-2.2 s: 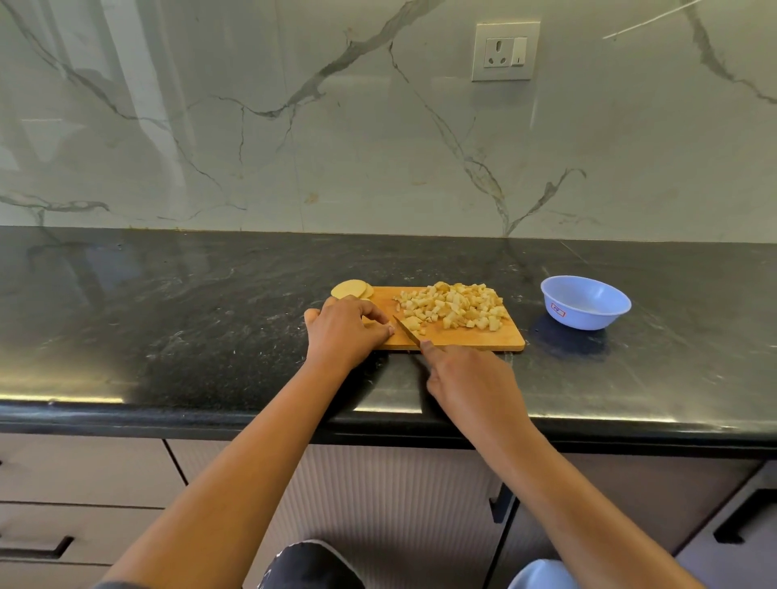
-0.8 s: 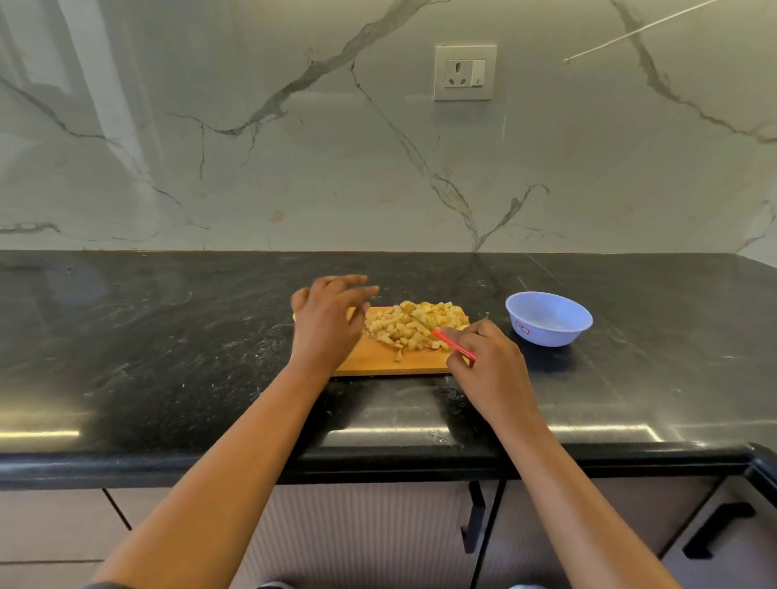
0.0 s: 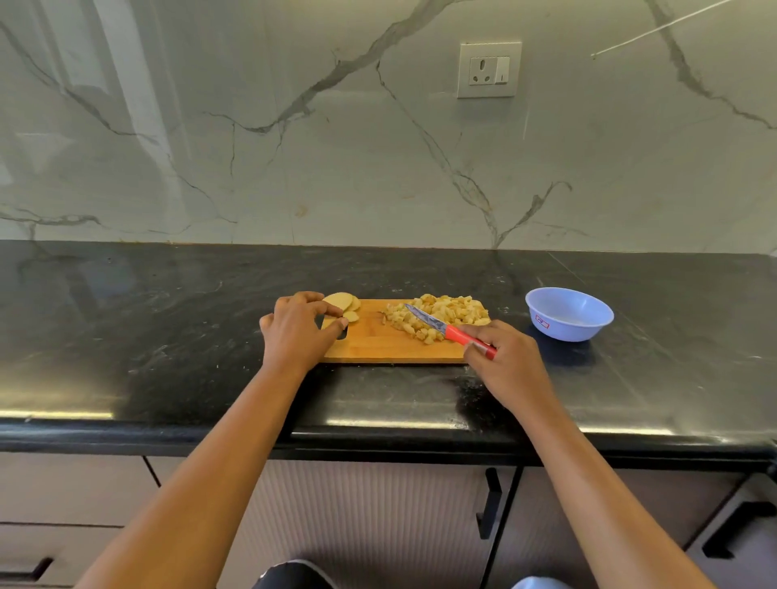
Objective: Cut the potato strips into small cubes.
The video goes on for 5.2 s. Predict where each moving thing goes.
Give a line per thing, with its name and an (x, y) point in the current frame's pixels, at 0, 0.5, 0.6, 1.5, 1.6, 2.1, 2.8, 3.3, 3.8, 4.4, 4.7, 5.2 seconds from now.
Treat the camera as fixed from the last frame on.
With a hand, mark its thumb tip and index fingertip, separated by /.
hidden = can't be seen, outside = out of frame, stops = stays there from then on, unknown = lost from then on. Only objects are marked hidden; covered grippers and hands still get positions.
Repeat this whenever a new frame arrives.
red-handled paring knife: (448, 330) (448, 327) (448, 326) (448, 325) (447, 325) (435, 333) (398, 335) (386, 340) (404, 350) (376, 341) (386, 363) (417, 341)
small potato slice: (350, 317) (347, 316) (346, 316) (341, 316) (334, 310) (374, 334) (369, 334) (365, 336) (370, 335) (364, 336) (379, 343) (379, 344)
left hand: (343, 317)/(339, 308) (357, 304)/(349, 299) (362, 302)/(351, 299) (348, 318)/(344, 315) (350, 309)/(346, 304) (373, 340)/(379, 329) (372, 342)/(378, 329) (370, 343)/(378, 329) (368, 346)/(374, 332) (366, 343)/(375, 328) (367, 340)/(375, 327) (376, 345)/(381, 313)
right hand: (466, 344)/(458, 320) (465, 339)/(458, 317) (465, 338)/(458, 315) (463, 336)/(457, 313) (464, 335)/(457, 314) (454, 343)/(444, 319) (408, 334)/(393, 317) (390, 338)/(384, 334) (407, 348)/(397, 340) (377, 357)/(376, 338) (390, 373)/(382, 331) (426, 351)/(418, 324)

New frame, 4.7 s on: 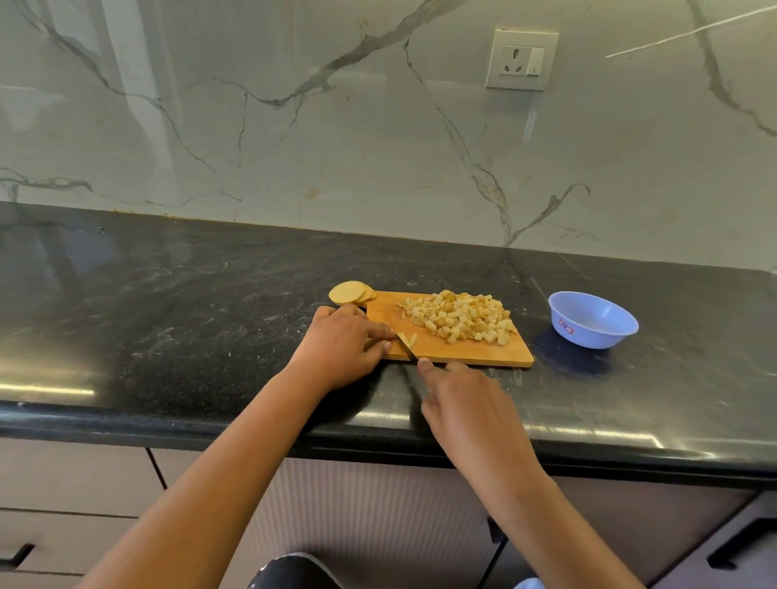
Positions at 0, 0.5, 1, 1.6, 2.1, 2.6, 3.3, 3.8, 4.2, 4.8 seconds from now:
red-handled paring knife: (418, 362) (447, 340) (457, 338) (456, 339) (454, 342) (447, 344) (443, 348) (446, 347) (439, 351) (418, 341)
left hand: (390, 336)/(397, 322) (401, 341)/(406, 308) (418, 349)/(425, 317) (398, 338)/(413, 333) (405, 329)/(406, 317) (415, 325)/(404, 310) (401, 328)/(396, 309) (408, 323)/(399, 314) (403, 324)/(398, 321) (402, 327)/(397, 325)
right hand: (422, 373)/(413, 328) (457, 352)/(448, 323) (466, 350)/(464, 322) (464, 349)/(464, 321) (461, 355)/(459, 325) (457, 357)/(452, 326) (453, 357)/(445, 334) (454, 355)/(449, 325) (448, 360)/(437, 327) (423, 350)/(414, 322)

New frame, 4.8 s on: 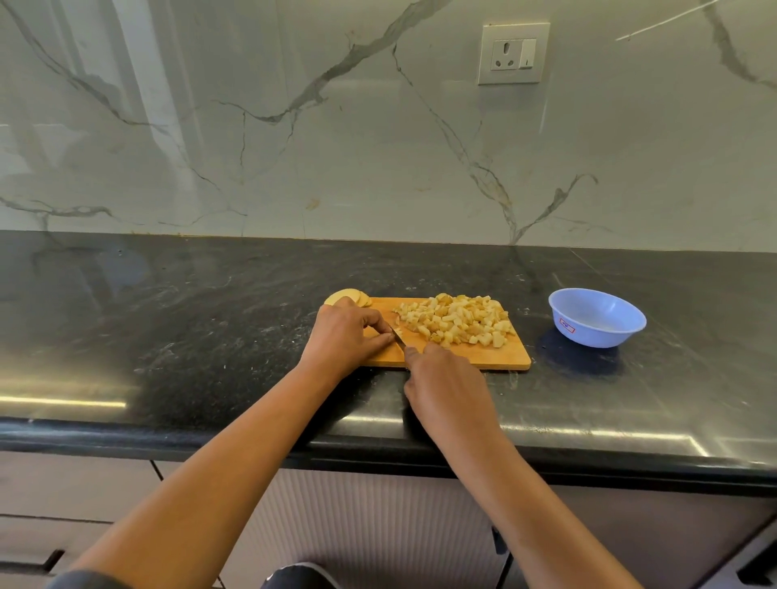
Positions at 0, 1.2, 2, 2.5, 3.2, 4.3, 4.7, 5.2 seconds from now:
red-handled paring knife: (406, 347) (454, 330) (447, 332) (448, 331) (454, 331) (423, 338) (419, 332) (409, 331)
large round potato slice: (342, 296) (342, 296) (338, 300) (343, 299) (360, 298) (387, 333) stops
left hand: (394, 333)/(389, 331) (393, 310)/(399, 302) (354, 302)/(333, 283) (362, 306)/(347, 281) (382, 309)/(376, 279) (395, 339)/(383, 315) stops
right hand: (409, 357)/(401, 328) (466, 353)/(458, 321) (457, 350)/(448, 320) (459, 352)/(448, 323) (464, 347)/(455, 317) (438, 347)/(426, 320) (431, 334)/(418, 310) (411, 336)/(403, 312)

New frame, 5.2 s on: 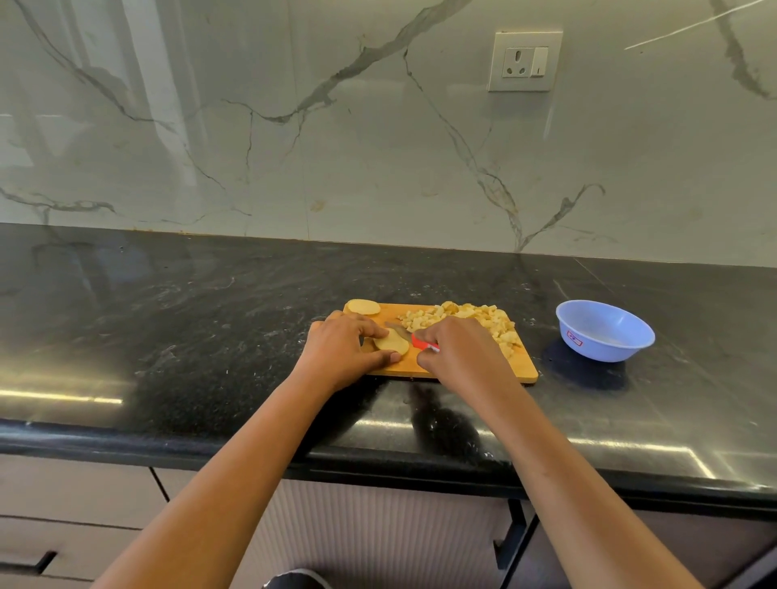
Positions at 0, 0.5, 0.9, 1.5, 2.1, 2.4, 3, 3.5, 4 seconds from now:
red-handled paring knife: (415, 341) (447, 371) (455, 366) (492, 341) (478, 349) (475, 350) (495, 343) (471, 352) (461, 350)
left hand: (397, 348)/(385, 324) (397, 350)/(384, 324) (402, 343)/(381, 322) (418, 346)/(415, 331) (414, 352)/(411, 337) (414, 364)/(412, 333) (418, 336)/(417, 331) (395, 303)/(395, 302) (398, 354)/(381, 327)
right hand: (418, 346)/(410, 321) (462, 380)/(443, 353) (467, 367)/(448, 353) (504, 357)/(494, 326) (490, 363)/(478, 330) (487, 365)/(477, 332) (500, 353)/(497, 329) (489, 367)/(474, 339) (477, 368)/(466, 341)

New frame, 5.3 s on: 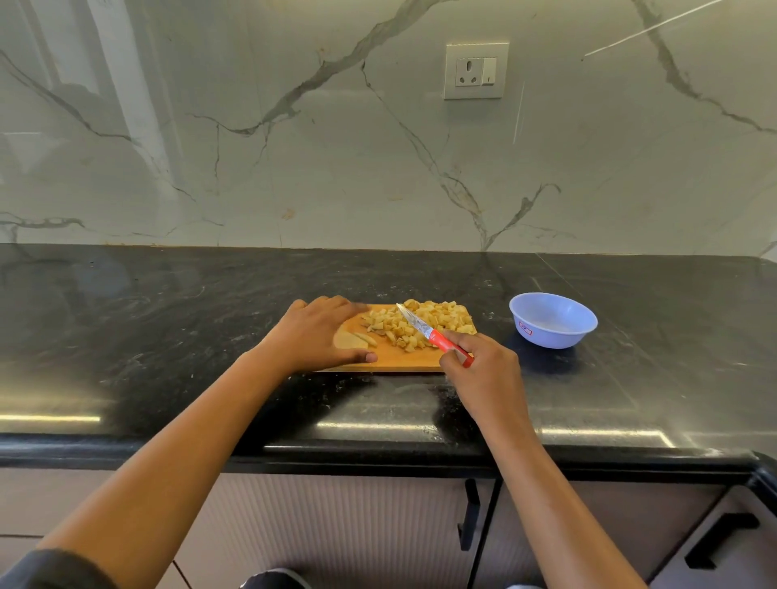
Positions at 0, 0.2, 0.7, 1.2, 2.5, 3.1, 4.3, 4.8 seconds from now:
red-handled paring knife: (435, 336) (433, 335) (434, 336) (433, 340) (435, 337) (437, 334) (432, 337) (404, 347)
left hand: (379, 348)/(369, 308) (360, 351)/(336, 315) (388, 342)/(370, 317) (373, 356)/(373, 335) (380, 342)/(381, 335) (366, 335)/(380, 335) (351, 349)/(333, 310) (351, 351)/(336, 320)
right hand: (445, 348)/(444, 324) (445, 346)/(444, 322) (444, 347)/(445, 323) (446, 349)/(443, 325) (448, 347)/(446, 324) (449, 346)/(448, 324) (446, 349)/(443, 324) (420, 361)/(413, 335)

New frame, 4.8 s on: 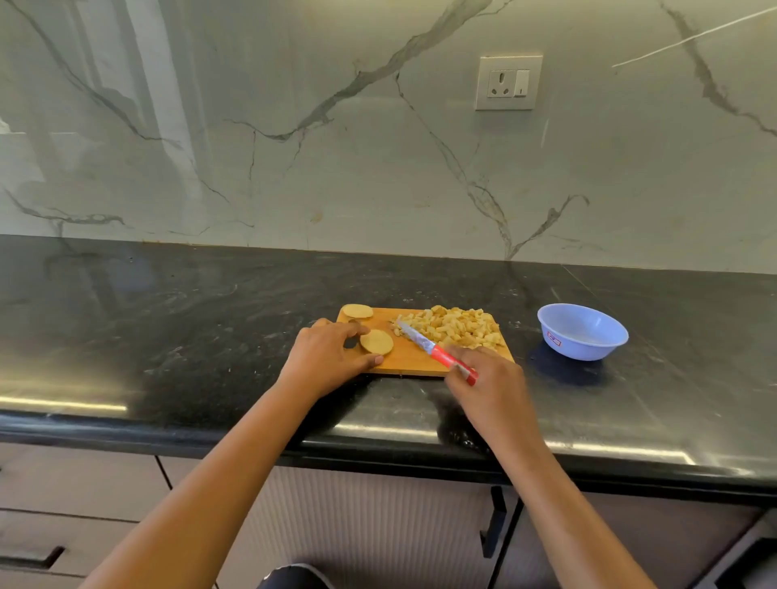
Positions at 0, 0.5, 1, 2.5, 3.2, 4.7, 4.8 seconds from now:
red-handled paring knife: (435, 351) (403, 345) (404, 360) (395, 364) (388, 347) (445, 351) (450, 345)
left hand: (381, 353)/(366, 323) (378, 351)/(365, 332) (379, 350)/(365, 331) (376, 346)/(363, 329) (371, 342)/(360, 330) (390, 357)/(381, 313) (392, 356)/(384, 312)
right hand: (451, 366)/(444, 340) (416, 348)/(404, 327) (412, 367)/(399, 347) (401, 371)/(393, 361) (392, 350)/(382, 327) (458, 362)/(449, 335) (460, 359)/(455, 332)

